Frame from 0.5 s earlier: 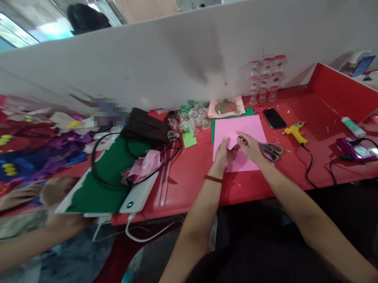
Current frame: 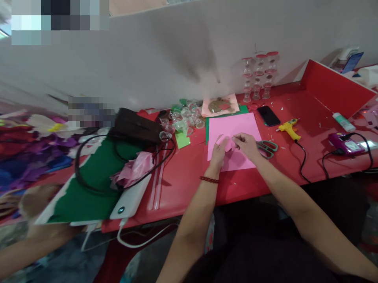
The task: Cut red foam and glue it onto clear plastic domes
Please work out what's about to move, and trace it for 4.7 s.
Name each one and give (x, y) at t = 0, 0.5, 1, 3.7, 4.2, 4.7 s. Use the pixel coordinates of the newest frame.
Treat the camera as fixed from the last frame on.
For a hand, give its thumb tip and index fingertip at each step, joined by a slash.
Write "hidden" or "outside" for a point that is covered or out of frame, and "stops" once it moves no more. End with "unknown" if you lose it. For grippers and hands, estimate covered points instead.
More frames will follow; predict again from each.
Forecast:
left hand: (230, 137)/(228, 135) (221, 136)/(228, 140) (220, 136)/(229, 132) unknown
right hand: (232, 138)/(233, 140) (232, 139)/(230, 137) (229, 143)/(229, 135) (231, 145)/(232, 145) (234, 144)/(233, 148) (229, 146)/(231, 148)

